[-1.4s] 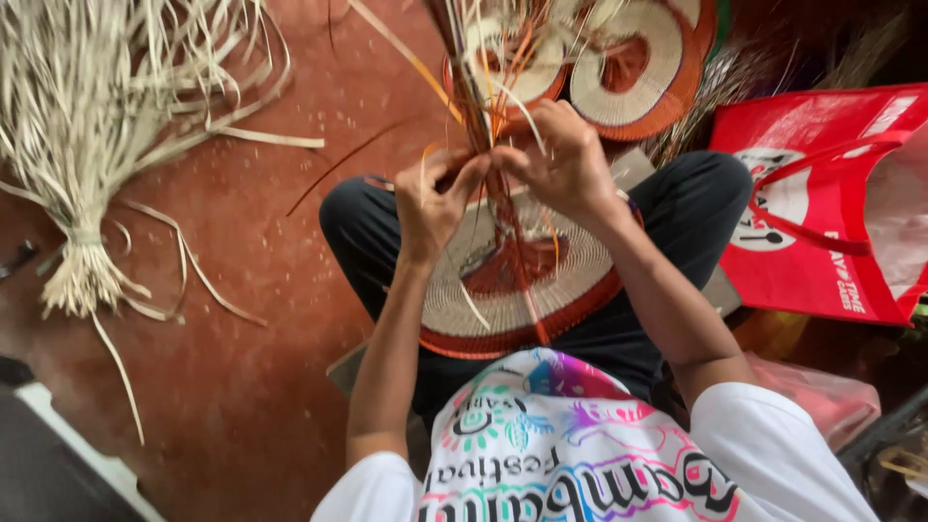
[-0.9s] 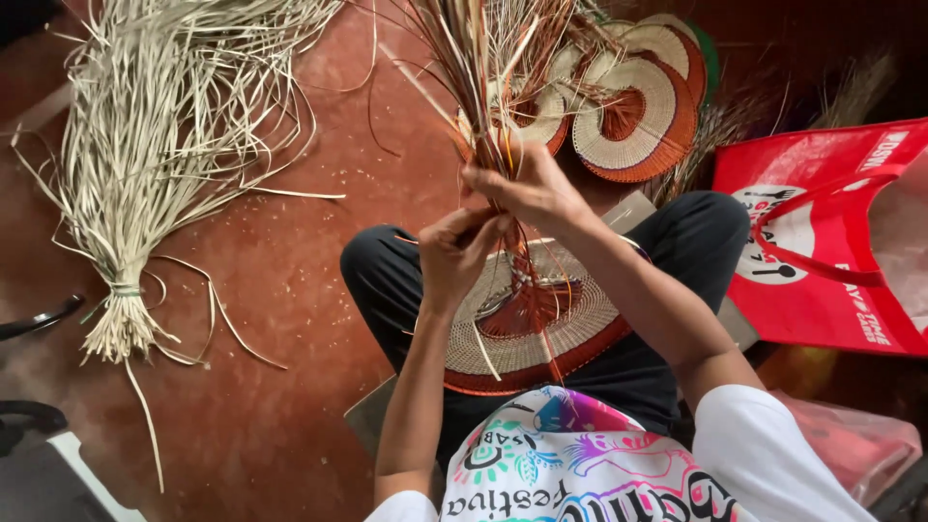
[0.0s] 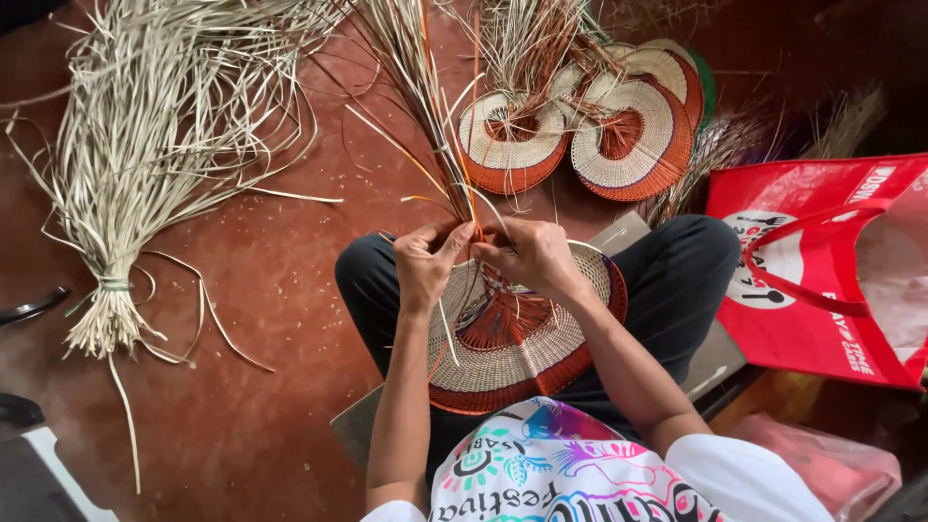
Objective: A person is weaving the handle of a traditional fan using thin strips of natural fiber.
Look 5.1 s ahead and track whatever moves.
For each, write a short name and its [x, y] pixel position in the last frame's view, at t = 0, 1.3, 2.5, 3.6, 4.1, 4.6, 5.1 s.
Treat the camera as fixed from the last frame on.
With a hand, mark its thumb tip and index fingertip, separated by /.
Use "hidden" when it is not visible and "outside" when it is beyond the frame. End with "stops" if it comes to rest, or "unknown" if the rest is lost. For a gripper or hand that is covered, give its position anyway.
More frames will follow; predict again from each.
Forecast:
round woven fan with unfinished fiber handle: [508, 312] [498, 315] [491, 321] [556, 313] [539, 302] [531, 305] [531, 306]
left hand: [477, 225]/[473, 225] [472, 231]/[467, 220] [471, 229]/[468, 223] [548, 233]/[538, 227] [522, 223]/[524, 213] [517, 233]/[496, 221] [505, 237]/[490, 233]
right hand: [475, 252]/[480, 235] [547, 192]/[585, 119] [488, 215]/[490, 215] [771, 223]/[710, 196] [552, 244]/[544, 248] [538, 240]/[535, 242] [506, 225]/[499, 203]

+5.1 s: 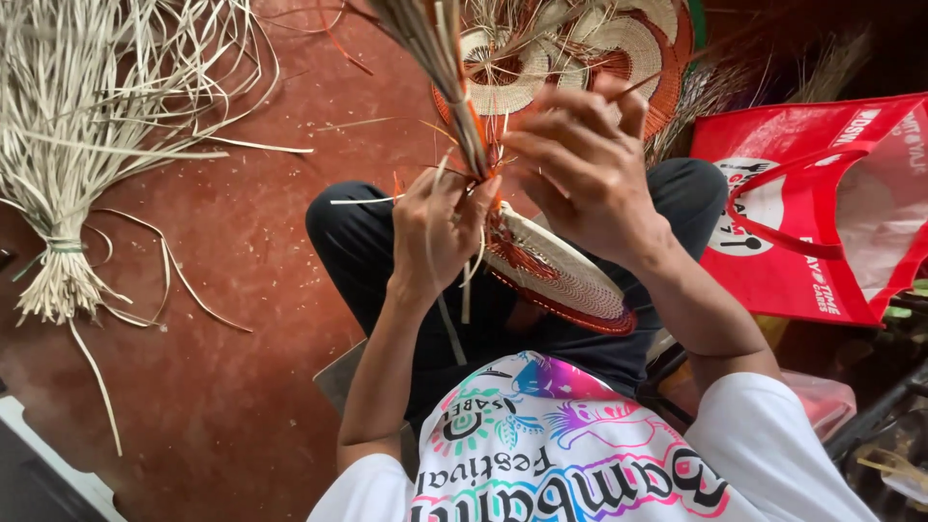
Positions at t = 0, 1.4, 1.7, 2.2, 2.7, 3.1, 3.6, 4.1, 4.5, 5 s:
round woven fan with unfinished fiber handle: [526, 257] [476, 258] [490, 268] [517, 275] [522, 257] [528, 259] stops
left hand: [499, 183]/[483, 179] [417, 186]/[412, 207] [448, 180]/[413, 206] [483, 175]/[467, 187] [513, 150]/[514, 132] [520, 159]/[524, 134] [525, 170]/[522, 144] [526, 168]/[530, 150] [534, 176]/[535, 154] [537, 167]/[533, 149]
right hand: [502, 167]/[495, 143] [477, 197]/[472, 150] [424, 197]/[458, 197] [478, 196]/[500, 201] [540, 142]/[544, 124] [529, 163]/[532, 140] [521, 194]/[516, 192] [543, 180]/[535, 165] [544, 173]/[546, 151] [540, 161]/[546, 155]

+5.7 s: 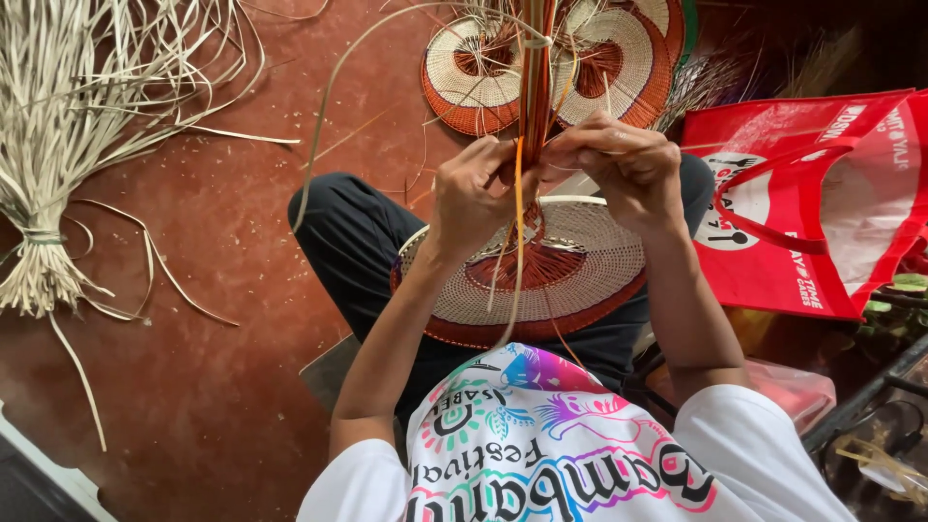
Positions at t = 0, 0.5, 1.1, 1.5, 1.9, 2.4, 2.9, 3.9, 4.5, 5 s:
round woven fan with unfinished fiber handle: [528, 261] [546, 232] [506, 240] [495, 245] [490, 243] [494, 241] [492, 248] stops
left hand: [542, 163]/[529, 157] [543, 141]/[543, 124] [479, 165]/[474, 180] [459, 166]/[466, 166] [456, 167]/[453, 177] [478, 182]/[450, 188] [441, 171]/[441, 190] [435, 180]/[432, 193] [434, 179]/[438, 186] [440, 183]/[445, 180]
right hand: [575, 158]/[553, 158] [637, 166]/[642, 127] [548, 229]/[538, 205] [518, 172]/[507, 173] [475, 182]/[464, 184] [490, 179]/[479, 181] [491, 139]/[475, 152] [472, 165]/[436, 151] [453, 183]/[454, 171] [448, 130]/[452, 115]

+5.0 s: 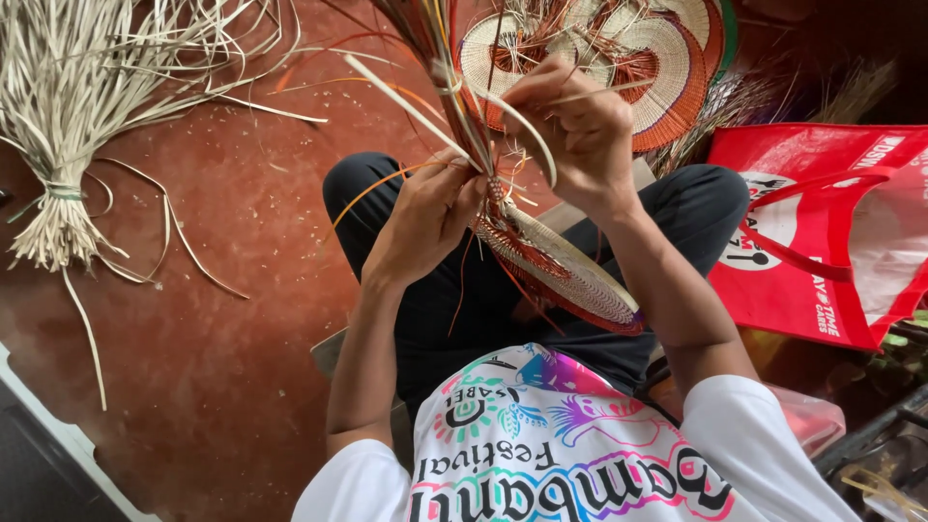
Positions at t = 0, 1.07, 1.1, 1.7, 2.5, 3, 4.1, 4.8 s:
round woven fan with unfinished fiber handle: [525, 251] [532, 258] [533, 258] [519, 252] [537, 261] [501, 240] [517, 251] [507, 245]
left hand: [486, 181]/[490, 178] [487, 187]/[478, 193] [486, 189]/[476, 193] [472, 181]/[474, 181] [485, 193]/[458, 206] [470, 177]/[468, 176] [515, 140]/[523, 118] [503, 137]/[501, 111]
right hand: [500, 128]/[506, 113] [504, 190]/[487, 198] [498, 197]/[485, 202] [486, 190]/[486, 191] [484, 198]/[487, 217] [628, 344]/[514, 235] [523, 161]/[535, 134] [520, 176]/[520, 175]

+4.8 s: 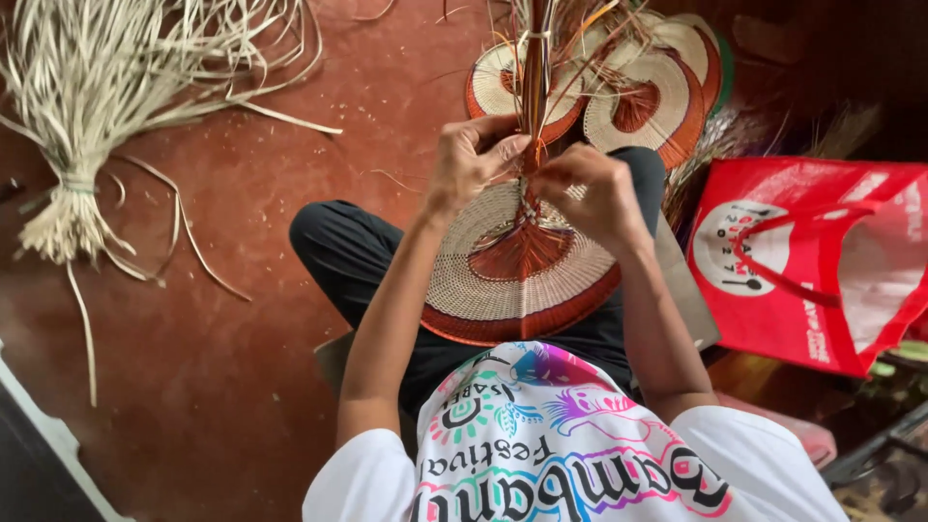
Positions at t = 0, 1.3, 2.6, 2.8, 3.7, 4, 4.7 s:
round woven fan with unfinished fiber handle: [522, 246] [514, 255] [514, 260] [516, 255] [560, 247] [558, 248] [556, 256]
left hand: [526, 145]/[526, 122] [520, 152]/[520, 147] [524, 157]/[517, 157] [540, 157]/[520, 163] [527, 147]/[536, 135] [511, 144]/[518, 142] [528, 155]/[505, 175]
right hand: [539, 181]/[540, 181] [527, 189]/[535, 193] [533, 240]/[540, 251] [534, 199]/[535, 168] [545, 139]/[542, 121] [530, 122]/[528, 94] [533, 186]/[541, 184]

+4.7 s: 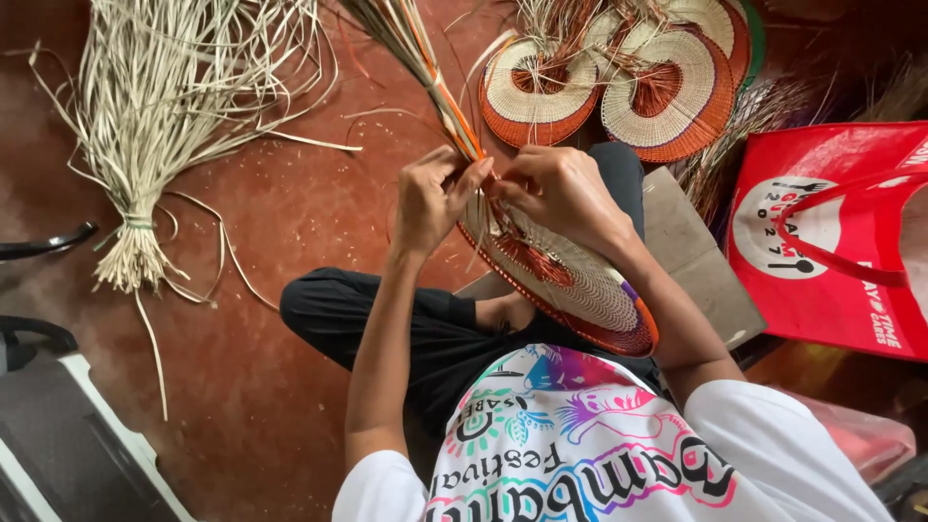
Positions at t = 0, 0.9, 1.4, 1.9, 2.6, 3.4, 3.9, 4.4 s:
round woven fan with unfinished fiber handle: [532, 258] [527, 263] [490, 262] stops
left hand: [490, 162]/[473, 183] [466, 168]/[467, 189] [477, 146]/[462, 152] [494, 145]/[495, 129] [492, 156]/[493, 136] [503, 159]/[507, 145] [516, 158]/[515, 155] [502, 142]/[507, 150]
right hand: [502, 191]/[510, 188] [458, 195]/[480, 199] [470, 163]/[489, 178] [503, 141]/[516, 137] [496, 183]/[496, 180] [515, 148]/[510, 132] [504, 142]/[512, 111] [497, 177]/[501, 185]

